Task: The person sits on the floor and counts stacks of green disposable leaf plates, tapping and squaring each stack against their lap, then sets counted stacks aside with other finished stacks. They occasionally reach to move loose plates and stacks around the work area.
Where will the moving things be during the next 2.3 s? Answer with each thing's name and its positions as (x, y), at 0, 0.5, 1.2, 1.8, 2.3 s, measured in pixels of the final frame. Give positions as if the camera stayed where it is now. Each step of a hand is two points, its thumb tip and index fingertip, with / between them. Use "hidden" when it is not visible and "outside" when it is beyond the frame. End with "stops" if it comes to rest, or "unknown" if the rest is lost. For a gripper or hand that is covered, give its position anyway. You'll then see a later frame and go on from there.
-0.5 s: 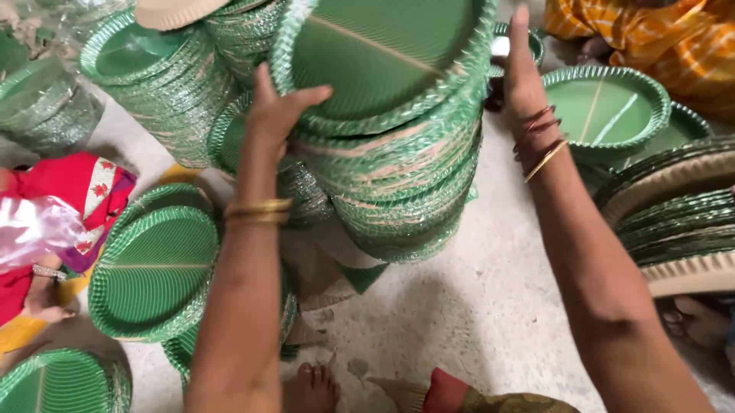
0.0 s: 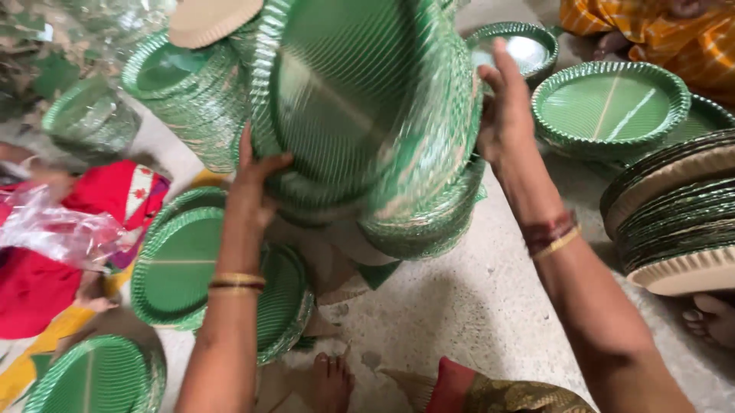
stack of green leaf plates: (365, 106) outside outside outside outside
left hand: (287, 163)/(256, 121) outside outside outside outside
right hand: (496, 51)/(462, 70) (273, 350)/(244, 357) outside outside outside

